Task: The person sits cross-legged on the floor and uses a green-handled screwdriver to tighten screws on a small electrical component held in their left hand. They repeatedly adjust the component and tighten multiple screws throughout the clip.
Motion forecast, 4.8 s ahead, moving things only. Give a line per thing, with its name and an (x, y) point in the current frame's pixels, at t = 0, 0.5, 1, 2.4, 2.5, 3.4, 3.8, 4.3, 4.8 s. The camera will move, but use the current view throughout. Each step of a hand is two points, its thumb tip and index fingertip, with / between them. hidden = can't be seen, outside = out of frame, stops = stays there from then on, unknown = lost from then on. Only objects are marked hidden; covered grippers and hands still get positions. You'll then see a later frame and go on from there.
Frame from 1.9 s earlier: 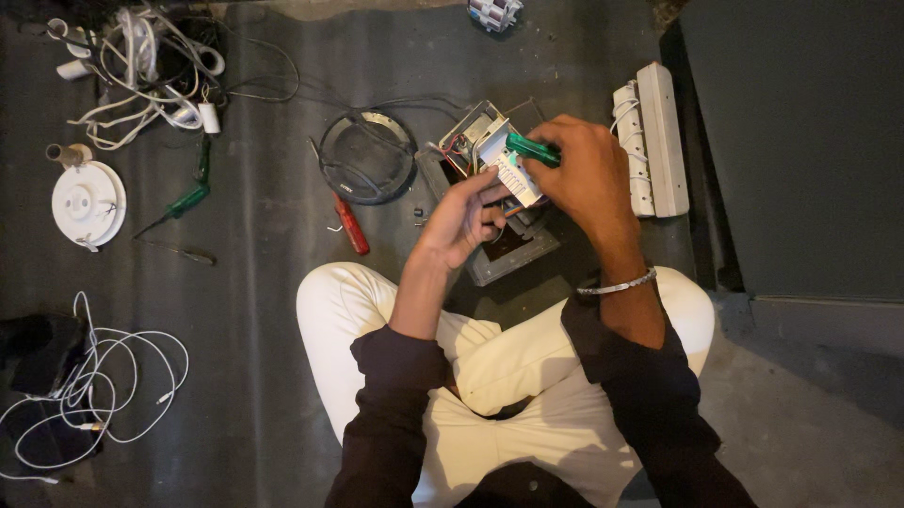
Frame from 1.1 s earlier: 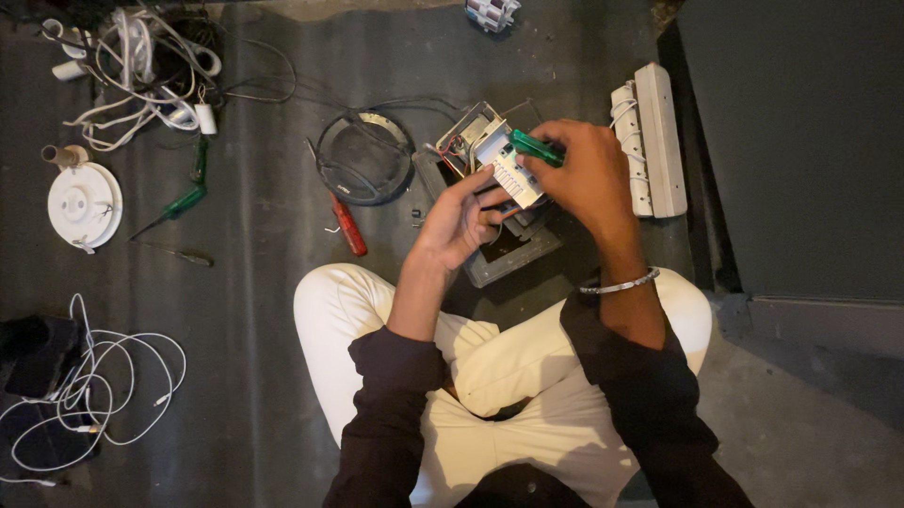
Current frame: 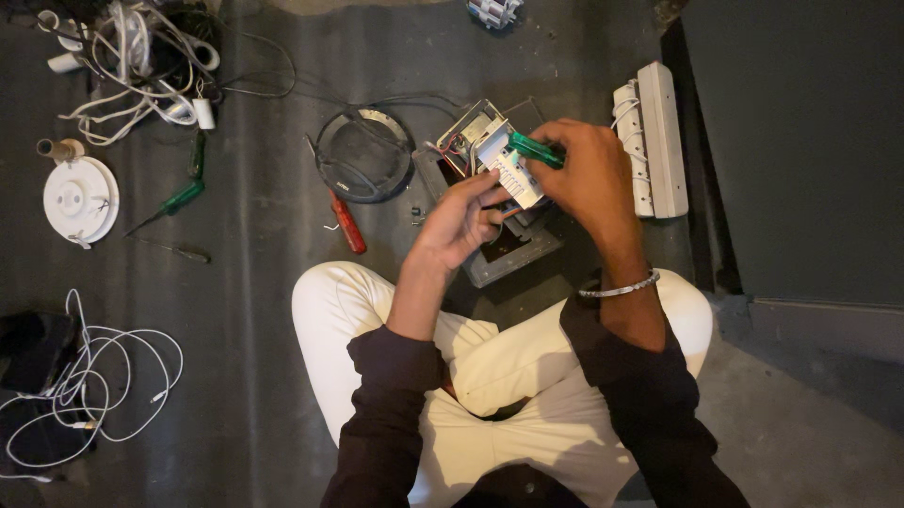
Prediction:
green-handled screwdriver: (540, 151) (531, 155) (524, 158) (522, 160) (522, 161) (566, 119) (566, 112) (550, 128) (548, 128)
right hand: (527, 161)/(529, 142) (525, 173)/(523, 153) (519, 166)/(519, 153) (523, 166)/(520, 150) (525, 169)/(522, 151) (529, 123)/(546, 97) (547, 115)/(547, 83) (538, 132)/(528, 107) (538, 135)/(528, 108)

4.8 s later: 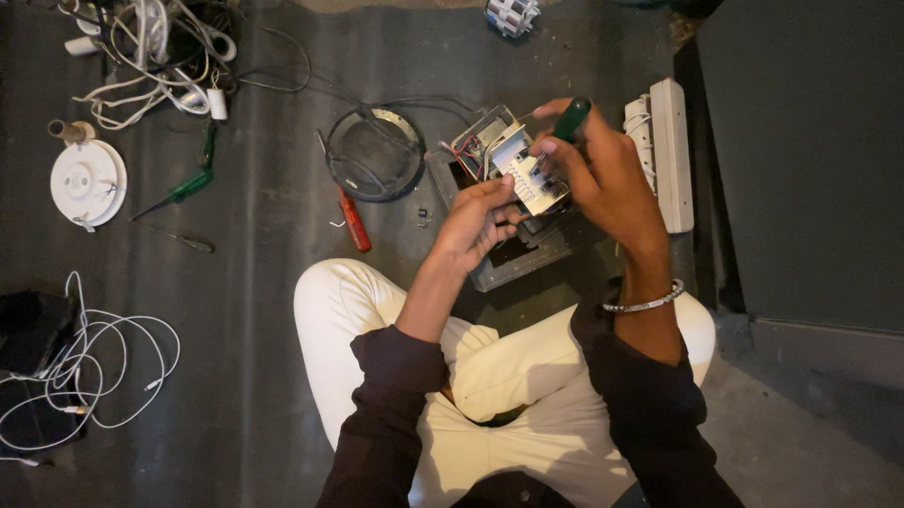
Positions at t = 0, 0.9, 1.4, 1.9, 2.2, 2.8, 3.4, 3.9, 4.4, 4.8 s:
left hand: (509, 180)/(519, 189) (507, 177)/(521, 183) (506, 178)/(524, 186) (506, 180)/(521, 192) (512, 192)/(521, 184) (519, 195)/(529, 181) (523, 192)/(531, 186) (516, 191)/(523, 182) (514, 182)/(508, 181) (507, 185)/(503, 186)
right hand: (551, 138)/(542, 112) (548, 139)/(541, 109) (550, 133)/(545, 104) (536, 151)/(537, 130) (539, 150)/(539, 128) (541, 147)/(539, 125) (539, 146)/(539, 124) (537, 146)/(541, 124) (543, 141)/(544, 121) (543, 141)/(542, 121)

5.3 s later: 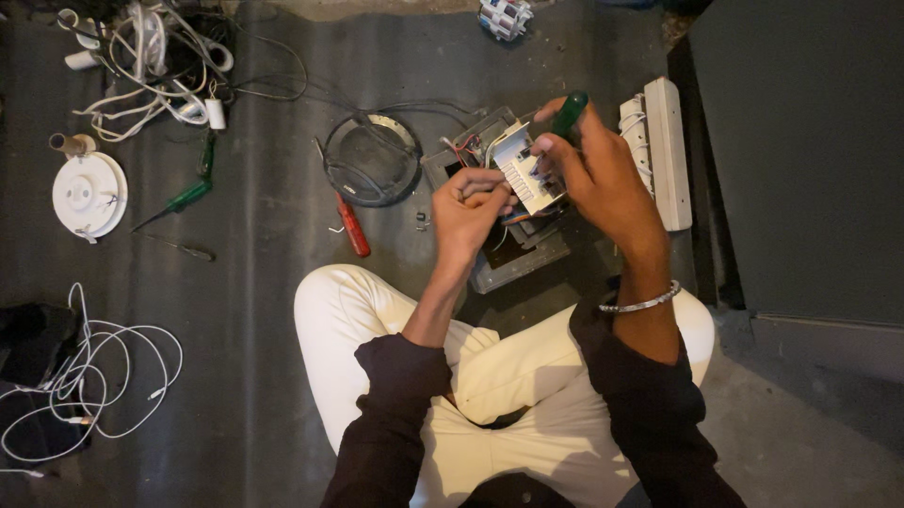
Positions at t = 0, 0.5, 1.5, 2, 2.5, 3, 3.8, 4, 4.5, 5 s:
left hand: (504, 185)/(501, 178) (502, 179)/(506, 174) (497, 184)/(503, 182) (501, 183)/(505, 186) (496, 183)/(504, 185) (498, 185)/(498, 195) (499, 180)/(499, 168) (503, 181)/(500, 172) (494, 177)/(489, 169) (493, 176)/(485, 167)

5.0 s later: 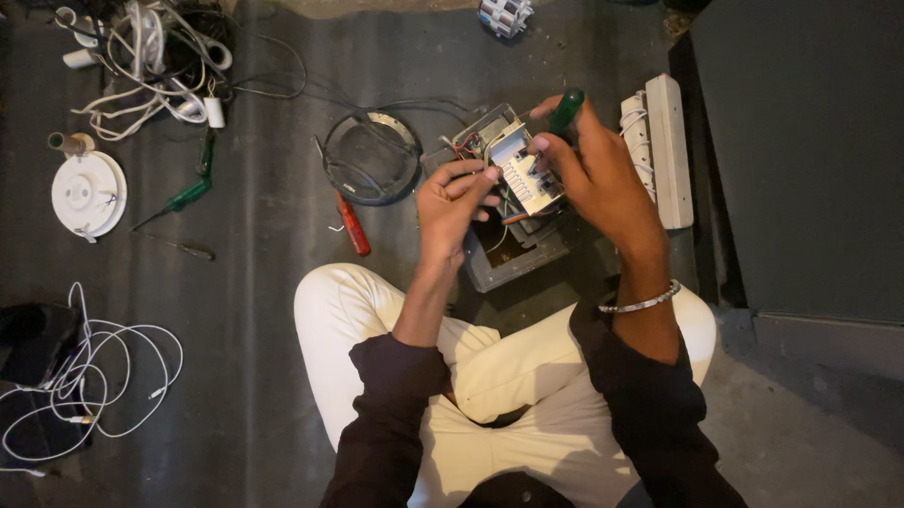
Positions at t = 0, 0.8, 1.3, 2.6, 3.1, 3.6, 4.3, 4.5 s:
left hand: (492, 174)/(484, 165) (473, 173)/(473, 164) (483, 170)/(487, 178) (474, 157)/(506, 166) (475, 158)/(504, 179) (473, 157)/(499, 183) (513, 179)/(500, 186) (514, 182)/(497, 189)
right hand: (541, 139)/(540, 115) (542, 139)/(541, 114) (544, 139)/(542, 114) (543, 140)/(539, 113) (540, 139)/(537, 116) (543, 141)/(539, 115) (538, 146)/(538, 120) (526, 153)/(525, 105)

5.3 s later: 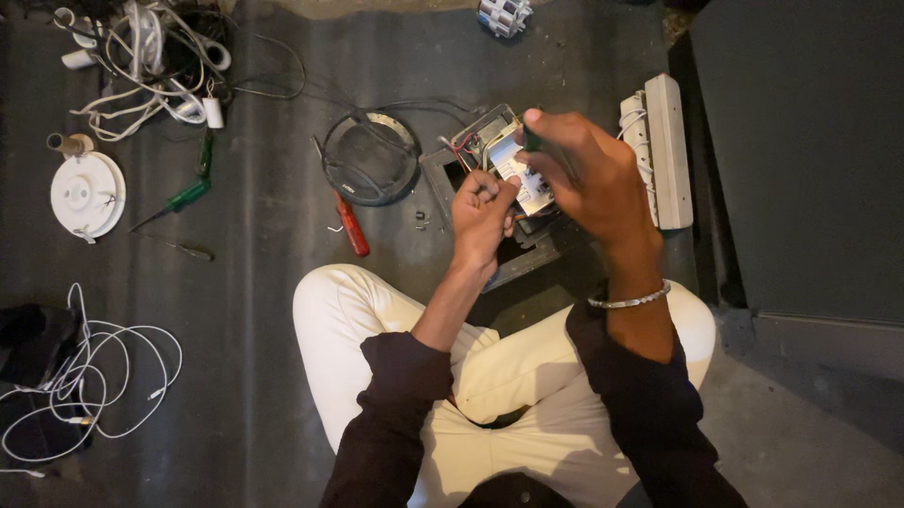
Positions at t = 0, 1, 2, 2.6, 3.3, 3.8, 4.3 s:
right hand: (522, 158)/(535, 112) (538, 160)/(557, 131) (532, 145)/(545, 120) (517, 168)/(532, 136) (521, 155)/(546, 125) stops

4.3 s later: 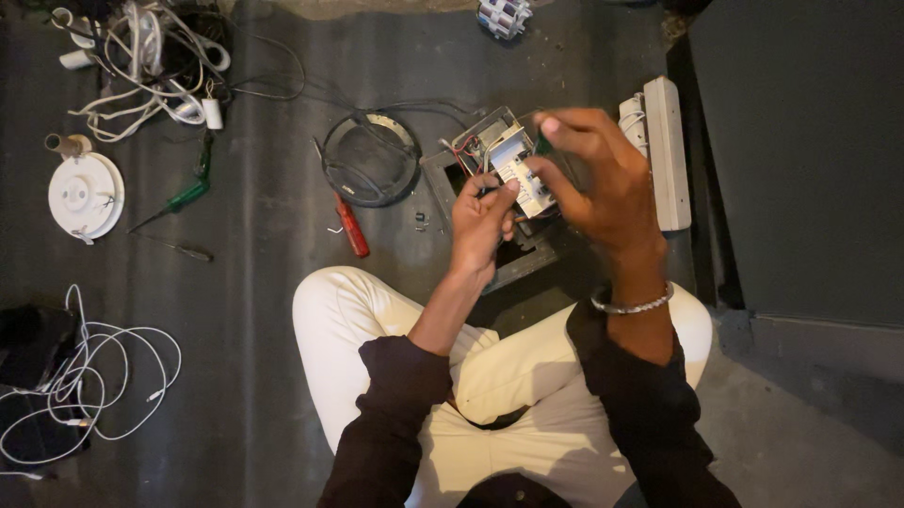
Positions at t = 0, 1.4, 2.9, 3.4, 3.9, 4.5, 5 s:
left hand: (514, 186)/(504, 183) (513, 190)/(520, 189) stops
right hand: (529, 165)/(553, 127) (527, 154)/(543, 125) (536, 157)/(533, 131) (535, 161)/(541, 133) (533, 159)/(537, 125) (530, 157)/(565, 127) (537, 164)/(547, 133)

